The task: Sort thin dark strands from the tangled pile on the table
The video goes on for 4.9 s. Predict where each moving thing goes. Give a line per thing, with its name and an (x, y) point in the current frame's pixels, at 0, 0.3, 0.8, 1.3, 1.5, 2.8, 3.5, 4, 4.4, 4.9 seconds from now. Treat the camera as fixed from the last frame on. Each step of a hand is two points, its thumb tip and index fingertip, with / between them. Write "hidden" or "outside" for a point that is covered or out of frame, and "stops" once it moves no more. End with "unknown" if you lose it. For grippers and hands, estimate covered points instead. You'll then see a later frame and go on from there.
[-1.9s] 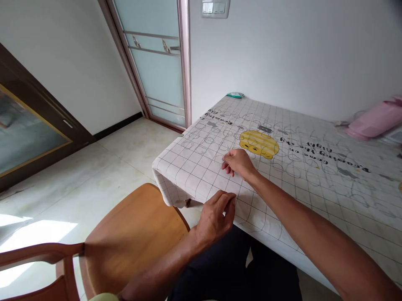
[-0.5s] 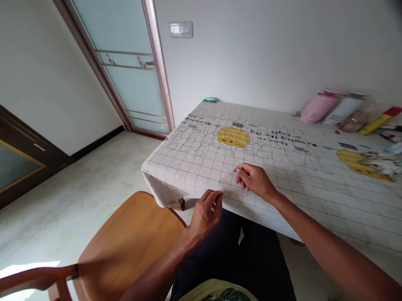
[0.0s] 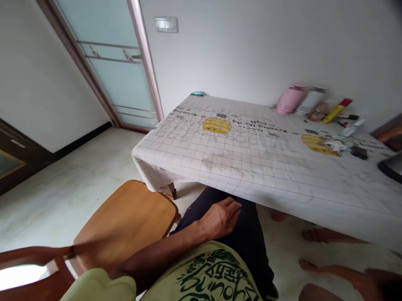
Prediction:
thin dark strand: hidden hidden hidden hidden (300, 176) (285, 173) (262, 177) (255, 182) stops
left hand: (241, 212)/(244, 209) (242, 206)/(249, 203) (236, 198)/(239, 196) (233, 204)/(236, 201) (236, 208)/(239, 204) (278, 170)/(279, 169) (264, 174)/(262, 175) (255, 181)/(255, 180) (252, 181)/(253, 180) (250, 179)/(250, 179)

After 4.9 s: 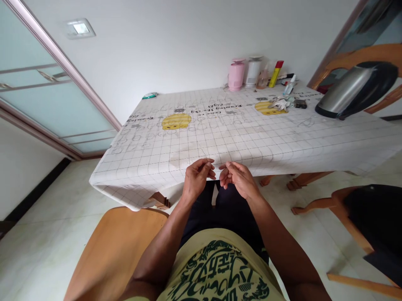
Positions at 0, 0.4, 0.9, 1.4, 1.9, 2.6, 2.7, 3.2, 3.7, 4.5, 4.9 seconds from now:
thin dark strand: (216, 165) (215, 167) (216, 167) (209, 155) (213, 159) (215, 164) (215, 164) (210, 161) (212, 163) (211, 161) (212, 165)
left hand: (212, 163)/(214, 163) (214, 163)/(216, 165) (219, 172)/(220, 169) (216, 169)/(216, 162) (214, 169)/(214, 164) stops
right hand: (226, 162)/(220, 169) (227, 166)/(219, 175) (222, 170)/(218, 170) (222, 171)/(217, 162) (221, 168)/(217, 159) (223, 174)/(214, 169) (222, 173)/(214, 168) (218, 169)/(210, 164) (217, 169)/(211, 170) (217, 167)/(211, 165) (217, 168)/(212, 169)

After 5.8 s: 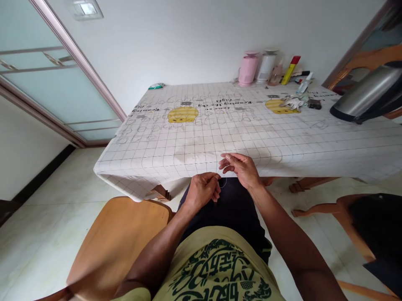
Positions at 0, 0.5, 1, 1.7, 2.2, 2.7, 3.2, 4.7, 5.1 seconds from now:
thin dark strand: (222, 158) (212, 166) (216, 167) (213, 170) (213, 171) (216, 154) (220, 152) (169, 136) hidden
left hand: (219, 176)/(222, 182) (211, 168)/(215, 170) (215, 170)/(218, 174) (217, 173)/(219, 179) (211, 168)/(214, 177) (216, 175)/(217, 184) (214, 178)/(216, 187) (184, 183)/(186, 181) (190, 186)/(190, 184)
right hand: (227, 155)/(222, 156) (217, 170)/(212, 166) (218, 163)/(217, 163) (219, 162)/(215, 167) (214, 171)/(216, 179) (222, 151)/(216, 156) (220, 151)/(214, 158) (168, 135)/(172, 137) (177, 138)/(181, 143)

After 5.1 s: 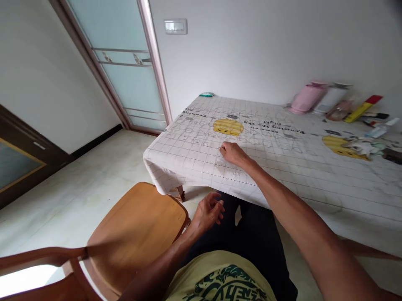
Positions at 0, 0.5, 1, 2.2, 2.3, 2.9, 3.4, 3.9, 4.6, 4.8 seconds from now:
thin dark strand: hidden hidden hidden (378, 194) (378, 194) (373, 191) (306, 182) (244, 171) (239, 174) (241, 175)
left hand: (226, 202)/(222, 198) (241, 211)/(234, 210) (239, 218)/(233, 217) (242, 224)/(236, 224) (241, 225)/(236, 225) (241, 224)/(238, 226) (296, 203)/(285, 194) (259, 184)/(260, 191) (249, 179)/(249, 187) (251, 181)/(251, 189)
right hand: (220, 148)/(222, 153) (341, 174)/(334, 173) (359, 170)/(361, 172) (378, 191)/(401, 194) (375, 192)/(395, 193) (369, 188)/(374, 191) (319, 183)/(323, 185) (276, 187)/(272, 192) (262, 187)/(259, 192) (259, 187)/(256, 187)

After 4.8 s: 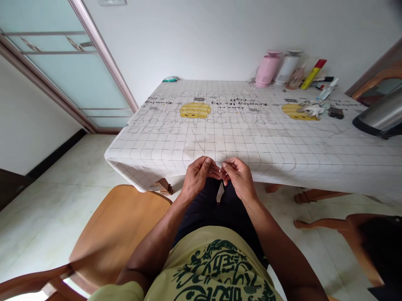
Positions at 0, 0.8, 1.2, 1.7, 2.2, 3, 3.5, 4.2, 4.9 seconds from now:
thin dark strand: (205, 155) (215, 161) (219, 163) (218, 167) (219, 166) (220, 166) (219, 165) (219, 163) (217, 168)
left hand: (212, 157)/(216, 166) (214, 158)/(217, 163) (215, 161)/(219, 165) (215, 167)/(218, 172) (216, 173)/(217, 167) (216, 168)/(219, 166) (216, 169)/(219, 166) (215, 169)/(218, 165) (215, 172)/(220, 174)
right hand: (223, 162)/(223, 164) (223, 164)/(217, 164) (224, 165)/(220, 164) (222, 173)/(216, 170) (226, 172)/(219, 167) (226, 171)/(219, 167) (220, 172)/(218, 164) (225, 169)/(216, 163) (224, 174)/(217, 179)

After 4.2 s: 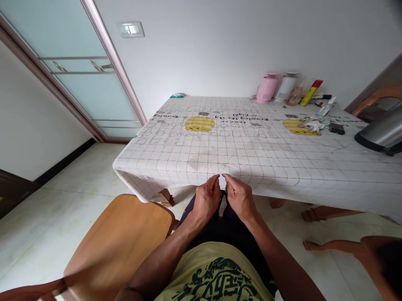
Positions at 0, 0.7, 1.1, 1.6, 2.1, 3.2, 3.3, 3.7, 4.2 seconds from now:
thin dark strand: (222, 175) (220, 180) (219, 175) (221, 172) (220, 175) (221, 172) (221, 171) (224, 174) (232, 168)
left hand: (218, 180)/(220, 176) (218, 184)/(223, 186) (216, 177)/(219, 176) (220, 177)/(221, 174) (220, 178)/(223, 181) (223, 183)/(224, 189) (223, 186)/(224, 191) (222, 193)/(225, 198) (220, 194)/(223, 199)
right hand: (228, 180)/(219, 174) (226, 186)/(220, 190) (224, 178)/(221, 179) (226, 176)/(222, 172) (225, 178)/(218, 175) (225, 169)/(220, 170) (225, 170)/(221, 172) (228, 170)/(223, 174) (239, 166)/(224, 176)

